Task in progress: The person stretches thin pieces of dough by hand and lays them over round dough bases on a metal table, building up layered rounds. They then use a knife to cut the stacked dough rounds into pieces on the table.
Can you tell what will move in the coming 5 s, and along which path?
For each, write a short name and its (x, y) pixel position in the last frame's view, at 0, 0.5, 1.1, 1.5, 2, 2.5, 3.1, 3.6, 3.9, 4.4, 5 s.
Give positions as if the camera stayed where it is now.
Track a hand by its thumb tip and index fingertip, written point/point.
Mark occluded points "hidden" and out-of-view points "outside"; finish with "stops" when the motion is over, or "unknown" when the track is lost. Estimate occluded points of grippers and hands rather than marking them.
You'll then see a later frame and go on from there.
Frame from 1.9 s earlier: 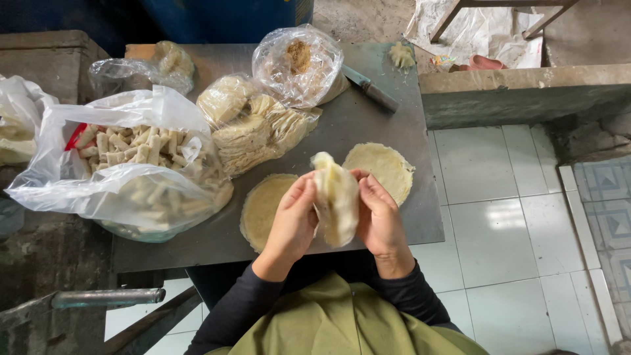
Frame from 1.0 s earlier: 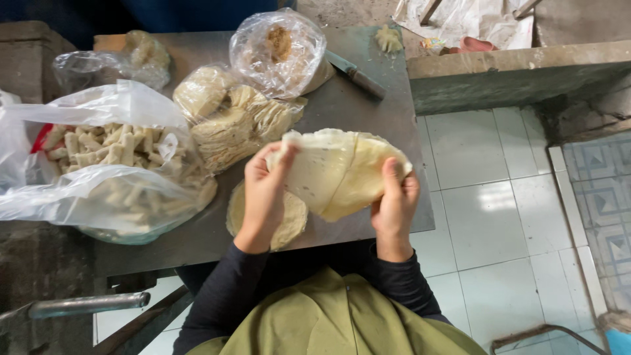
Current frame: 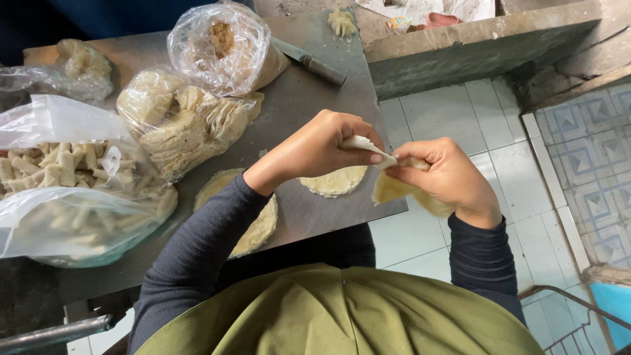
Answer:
thin dough sheet: (414, 189) (403, 182) (392, 175) (393, 191) (336, 165) (333, 164) (336, 155) (337, 162) (362, 135) (406, 180) (410, 158)
thin dough sheet: (367, 151) (342, 118) (329, 150) (334, 124) stops
thin dough sheet: hidden hidden hidden hidden hidden hidden hidden hidden (307, 139) (327, 156) (357, 128)
left hand: (379, 162)/(381, 150) (317, 142)/(324, 144) (303, 177)/(306, 179) (332, 200)/(335, 171) (333, 174)/(322, 153) (307, 152)/(320, 139) (316, 144)/(319, 137) (329, 149)/(329, 140) (283, 138)/(286, 129) (318, 140)/(324, 137) (326, 118)/(338, 106)
right hand: (391, 173)/(385, 167) (380, 147)/(372, 139) (363, 180)/(354, 169) (390, 171)/(383, 154) (347, 169)/(356, 138) (360, 145)/(351, 131) (363, 142)/(357, 145) (343, 153)/(347, 139) (398, 125)/(394, 118) (386, 160)/(383, 116) (393, 118)/(392, 108)

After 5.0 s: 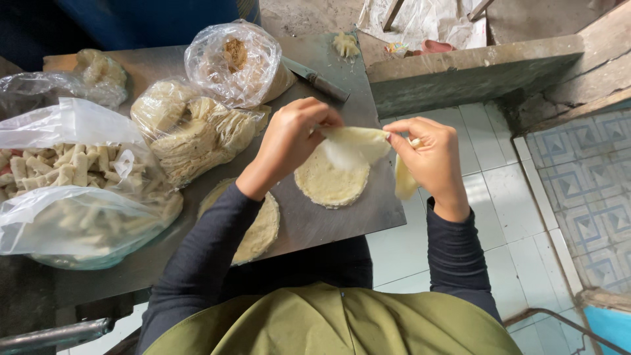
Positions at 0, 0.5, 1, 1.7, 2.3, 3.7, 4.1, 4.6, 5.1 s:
thin dough sheet: (405, 176) (400, 173) (378, 182) (398, 162) (380, 182) (319, 193) (315, 188) (319, 193) (388, 164)
thin dough sheet: (355, 145) (335, 160) (338, 145) (333, 157) (326, 160) stops
left hand: (326, 134)/(338, 123) (309, 188)/(315, 178) (335, 163)/(331, 157) (314, 181)/(321, 184) (328, 205)/(330, 189) (311, 184)/(313, 178) (321, 195)/(309, 177) (283, 170)/(295, 160) (217, 159)/(219, 149)
right hand: (390, 137)/(389, 128) (364, 186)/(363, 187) (368, 153)/(367, 149) (367, 180)/(357, 174) (370, 190)/(365, 164) (326, 185)/(328, 176) (338, 180)/(334, 169) (342, 175)/(341, 167) (403, 141)/(399, 136)

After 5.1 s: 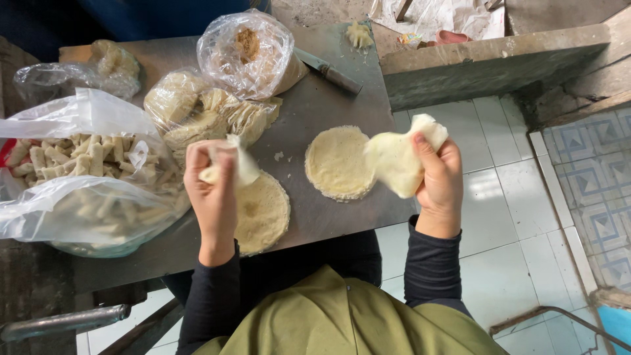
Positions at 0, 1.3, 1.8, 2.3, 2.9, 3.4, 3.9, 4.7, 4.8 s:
stack of round dough wrappers: (254, 211) (254, 211) (254, 211) (254, 211) (254, 211) (237, 200) (242, 202) (241, 193) (244, 192)
thin dough sheet: (402, 158) (342, 163) (351, 178) hidden hidden hidden hidden hidden hidden
thin dough sheet: (232, 166) (294, 186) (339, 151) (345, 159) (341, 164) stops
left hand: (233, 151)/(234, 141) (322, 141)/(317, 140) (345, 171)/(344, 126) (319, 175)/(325, 176) (255, 209)/(248, 198) (242, 257)/(237, 240) (265, 247)/(237, 203) (258, 220)/(238, 194) (261, 219)/(241, 193)
right hand: (418, 135)/(414, 129) (357, 144)/(361, 132) (351, 149)/(347, 133) (371, 182)/(360, 178) (308, 230)/(297, 218) (279, 203)/(275, 202) (266, 230)/(264, 224) (263, 227)/(260, 208) (266, 219)/(264, 206)

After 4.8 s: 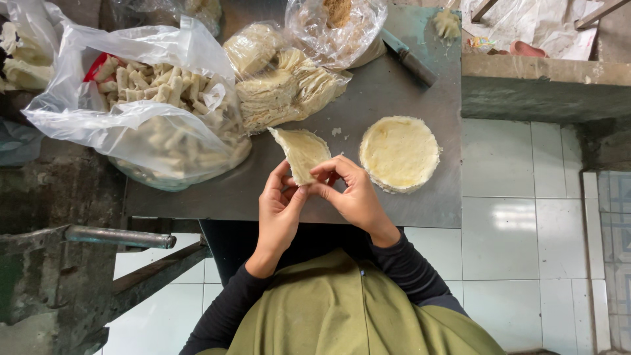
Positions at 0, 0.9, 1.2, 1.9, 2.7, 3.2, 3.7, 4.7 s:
stack of round dough wrappers: (303, 155) (315, 170) (334, 168) (344, 171) (332, 163) (293, 150) (295, 159) (284, 155)
thin dough sheet: hidden (324, 162) (353, 150) (369, 157) (393, 155) (421, 136) (430, 137) (403, 149)
left hand: (306, 187)/(293, 157) (308, 179)/(311, 162) (321, 179)/(324, 152) (332, 174)/(344, 153) (303, 165)/(320, 152) (261, 157)/(272, 141) (281, 154)/(283, 136) (370, 163)/(384, 164)
right hand: (313, 188)/(315, 174) (324, 158)/(320, 149) (362, 135)/(352, 132) (371, 153)/(369, 137) (405, 139)/(399, 134) (421, 139)/(424, 141) (453, 127)/(454, 130) (428, 175)/(417, 172)

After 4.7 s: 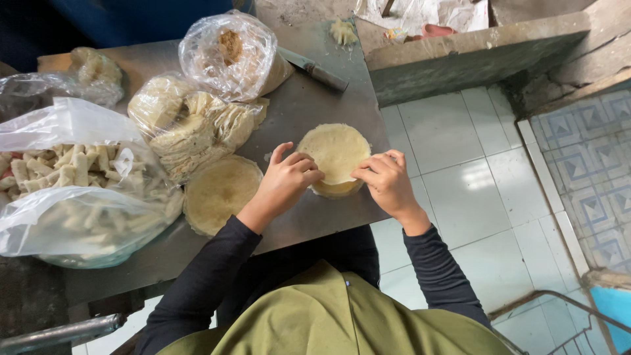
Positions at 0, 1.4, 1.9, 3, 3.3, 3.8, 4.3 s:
stack of round dough wrappers: (222, 194) (232, 188) (232, 194) (248, 201) (253, 208) (244, 205) (245, 211)
thin dough sheet: (334, 156) (313, 162) stops
left hand: (308, 178)/(321, 175) (224, 218)/(223, 212) (203, 215)/(206, 211) (246, 228)/(249, 222) (234, 236)/(234, 227) (242, 227)/(252, 215) (240, 233)/(244, 212)
right hand: (364, 173)/(353, 174) (228, 221)/(229, 205) (228, 233)/(224, 220) (264, 211)/(262, 214) (271, 202)/(265, 202) (235, 230)/(227, 212) (257, 193)/(256, 190)

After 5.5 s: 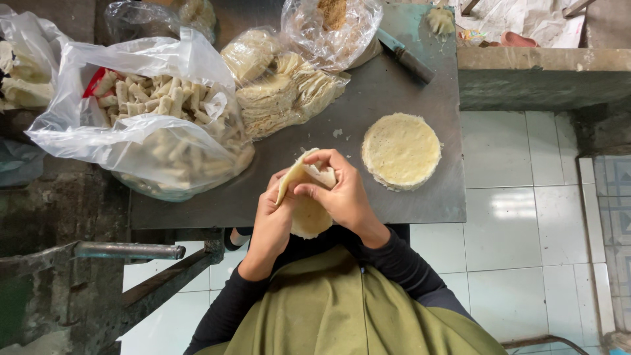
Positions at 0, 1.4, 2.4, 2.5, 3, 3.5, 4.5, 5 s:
stack of round dough wrappers: (306, 197) (273, 180) (285, 180) (290, 180) (283, 174) stops
thin dough sheet: (317, 177) (366, 169) (399, 150) (402, 151) (406, 151) (437, 126) (429, 143) (399, 147)
left hand: (299, 188)/(307, 169) (233, 192)/(249, 168) (260, 181)/(267, 165) (275, 181)/(268, 158) (396, 157)/(416, 114) (424, 130)/(420, 116) (420, 125)/(419, 117) (390, 117)/(387, 114)
right hand: (304, 182)/(307, 164) (398, 142)/(391, 144) (424, 143)/(419, 135) (443, 133)/(445, 130) (429, 138)/(436, 138) (466, 125)/(470, 118) (462, 130)/(460, 128) (421, 123)/(425, 118)

